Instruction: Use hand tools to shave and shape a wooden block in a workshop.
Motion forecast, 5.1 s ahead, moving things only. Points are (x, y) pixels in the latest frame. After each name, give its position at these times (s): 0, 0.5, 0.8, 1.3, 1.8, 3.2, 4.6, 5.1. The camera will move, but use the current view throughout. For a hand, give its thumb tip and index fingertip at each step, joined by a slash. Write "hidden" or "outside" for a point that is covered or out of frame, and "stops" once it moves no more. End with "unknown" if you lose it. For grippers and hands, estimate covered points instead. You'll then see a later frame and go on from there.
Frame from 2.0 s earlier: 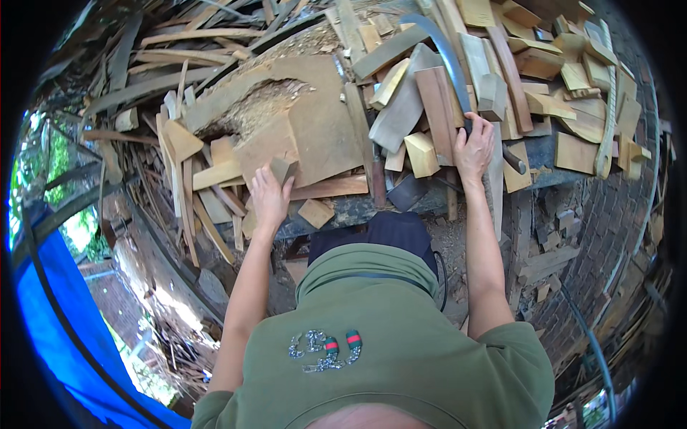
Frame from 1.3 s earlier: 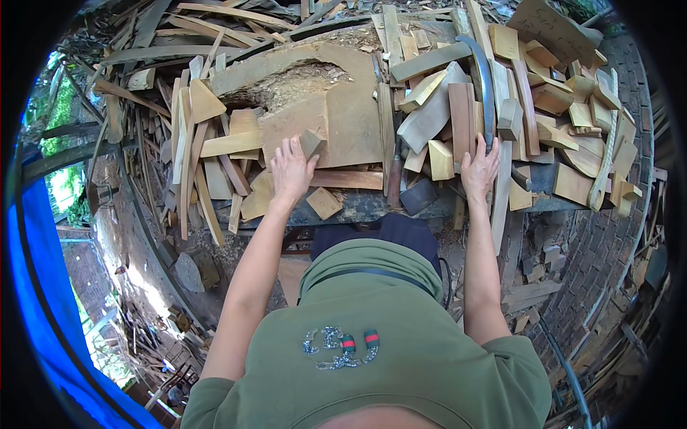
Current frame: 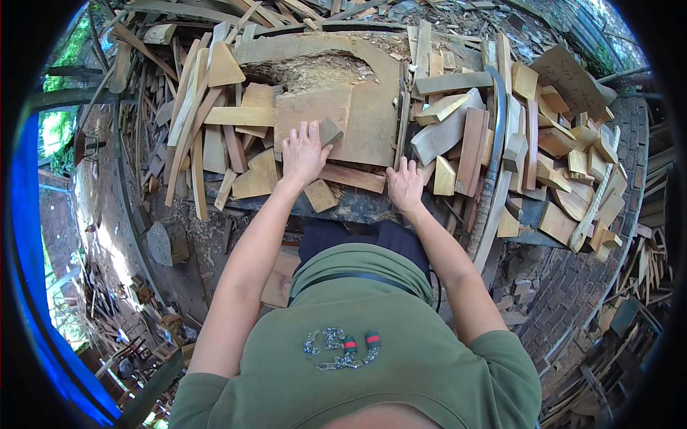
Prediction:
long narrow wooden strip: (403, 129) (389, 116) (458, 102) (468, 142) stops
chisel with brown wooden handle: (396, 175) (396, 175) (396, 175) (396, 175) (393, 167) (401, 158) (370, 126) (379, 134)
right hand: (393, 178)/(393, 175) (399, 165)/(397, 153) (453, 164)/(454, 148) (396, 191)/(401, 182) (382, 181)/(403, 179) (387, 168)/(400, 163) (373, 155)/(384, 140) (382, 158)/(391, 147)

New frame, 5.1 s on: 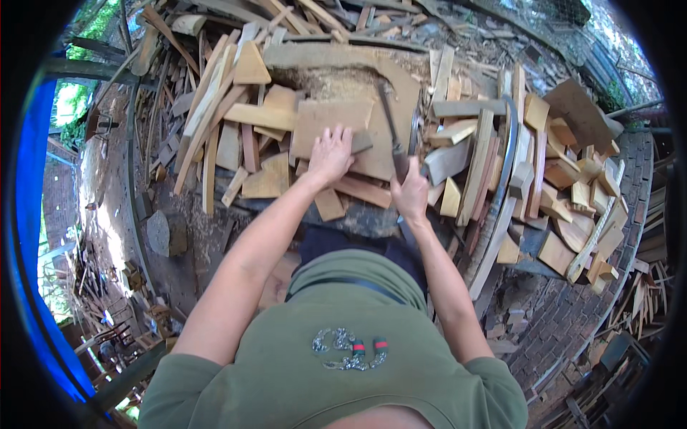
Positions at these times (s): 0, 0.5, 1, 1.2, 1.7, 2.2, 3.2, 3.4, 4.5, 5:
small grey-brown wooden block: (359, 142) (360, 138) (353, 142) (346, 137) (354, 144) (355, 142) (335, 135) (341, 136) (347, 145) (346, 142)
long hooked machete: (505, 180) (505, 180) (505, 180) (505, 180) (505, 180) (505, 180) (505, 180) (501, 183) (372, 135) (372, 136)
chisel with brown wooden handle: (396, 147) (392, 145) (408, 161) (400, 159) (375, 138) (390, 136) (418, 156) stops
left hand: (353, 154)/(347, 130) (354, 154)/(349, 130) (357, 153)/(348, 126) (354, 147)/(341, 120) (353, 158)/(347, 130) (355, 158)/(347, 129) (332, 147)/(330, 120) (338, 149)/(337, 122) (342, 160)/(337, 136) (343, 157)/(336, 132)
right hand: (394, 172)/(404, 162) (394, 169)/(406, 160) (404, 187)/(415, 179) (396, 184)/(408, 178) (381, 168)/(391, 155) (391, 168)/(401, 160) (483, 200)/(499, 196) (488, 199)/(499, 199) (384, 167)/(397, 171) (384, 168)/(397, 174)

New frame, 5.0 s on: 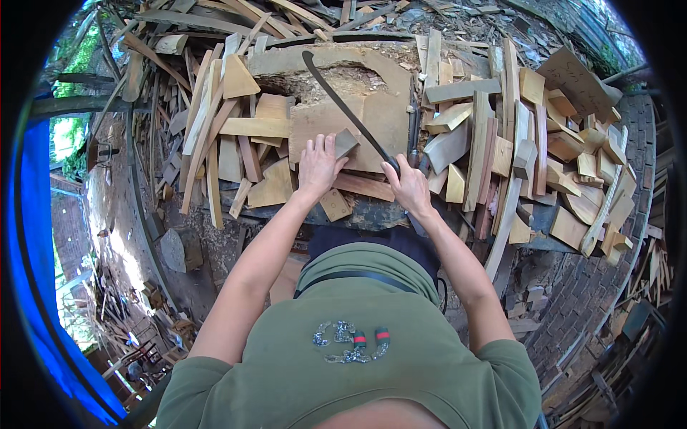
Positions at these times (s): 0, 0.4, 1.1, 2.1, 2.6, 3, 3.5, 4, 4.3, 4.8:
small grey-brown wooden block: (343, 144) (333, 146) (338, 142) (330, 139) (333, 138) (333, 153) (338, 150) (342, 148) stops
long hooked machete: (367, 135) (383, 140) (387, 131) (349, 136) (356, 130) (382, 141) (352, 141) (360, 137) (383, 128) (376, 144)
left hand: (343, 158)/(331, 135) (330, 139)/(314, 125) (341, 159)/(326, 134) (332, 151)/(317, 129) (335, 152)/(320, 130) (332, 142)/(327, 132) (345, 160)/(326, 138) (347, 159)/(329, 140) (345, 156)/(327, 134) (347, 157)/(329, 130)
right hand: (384, 165)/(398, 169) (397, 168)/(410, 170) (398, 160)/(409, 164) (373, 165)/(389, 163) (379, 159)/(394, 160) (401, 172)/(414, 174) (377, 172)/(392, 169) (379, 163)/(394, 163) (397, 155)/(410, 161) (393, 173)/(409, 176)

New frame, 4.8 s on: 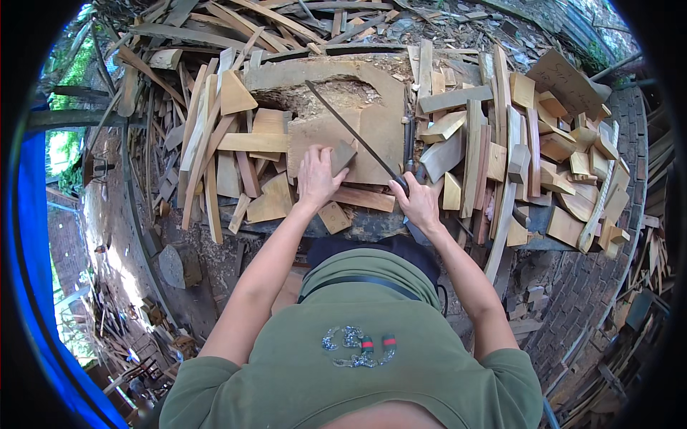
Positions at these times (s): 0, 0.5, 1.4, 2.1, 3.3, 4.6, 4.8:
small grey-brown wooden block: (341, 157) (340, 157) (340, 156) (338, 159) (327, 171) (319, 197) (319, 205)
long hooked machete: (374, 156) (364, 142) (365, 149) (376, 140) (352, 156) (454, 128) (502, 154)
left hand: (344, 169)/(326, 143) (344, 171)/(325, 155) (338, 172)/(331, 141) (340, 166)/(324, 141) (333, 170)/(323, 166) (308, 190)/(320, 182) (302, 188)/(336, 193)
right hand: (390, 183)/(406, 186) (384, 171)/(399, 174) (386, 179)/(401, 181) (392, 170)/(405, 175) (368, 177)/(382, 175) (454, 164)/(463, 160) (501, 179)/(509, 171)

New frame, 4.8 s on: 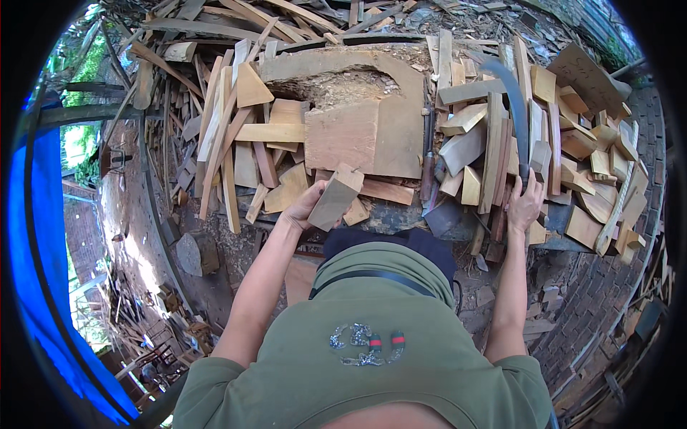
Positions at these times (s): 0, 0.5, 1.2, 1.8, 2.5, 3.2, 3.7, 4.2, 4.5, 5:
small grey-brown wooden block: (336, 197) (356, 203) (370, 216) (310, 184) (289, 113) (279, 109) (283, 108) (284, 147) (296, 173) (311, 179)
left hand: (318, 181)/(354, 185) (340, 170)/(388, 204) (366, 183)/(392, 195) (299, 181)/(313, 183) (282, 113)/(283, 115) (234, 128)/(236, 121) (281, 121)/(268, 108) (276, 153)/(269, 141) (272, 163)/(284, 150) (286, 163)/(301, 159)
right hand: (521, 175)/(529, 168) (393, 177)/(382, 173) (394, 190)/(390, 172) (350, 194)/(357, 182) (335, 207)/(337, 199) (326, 202)/(329, 195) (337, 202)/(341, 196) (397, 226)/(401, 223) (403, 219)/(403, 219) (342, 183)/(344, 200)

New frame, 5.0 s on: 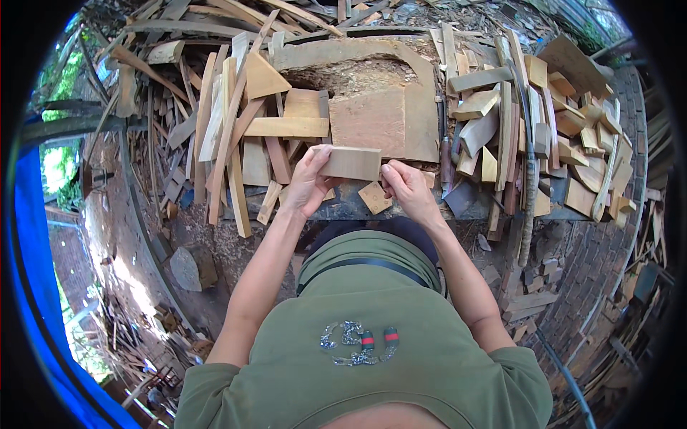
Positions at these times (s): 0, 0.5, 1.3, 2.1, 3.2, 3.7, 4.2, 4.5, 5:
small grey-brown wooden block: (350, 163) (373, 129) (373, 129) (373, 129) (375, 135) (379, 136) stops
chisel with brown wooden handle: (445, 145) (445, 145) (445, 145) (445, 145) (445, 145) (459, 138) (477, 123) stops
thin metal tool with blue handle: hidden (448, 176) (448, 176) (448, 176) (448, 176) (448, 176) (448, 176) (436, 142) (462, 161)
left hand: (322, 148)/(335, 145) (307, 245)/(308, 245) (307, 251)/(314, 254) (324, 192)/(331, 194) (360, 149)/(351, 126) (364, 152)/(359, 127) (366, 153)/(362, 127) (368, 152)/(364, 125) (370, 152)/(366, 124)
right hand: (385, 165)/(386, 183) (396, 149)/(385, 157) (407, 202)/(400, 201) (457, 199)/(454, 198) (448, 199)/(459, 186) (432, 183)/(439, 168) (410, 160)/(413, 152) (427, 168)/(436, 160) (463, 176)/(461, 183)

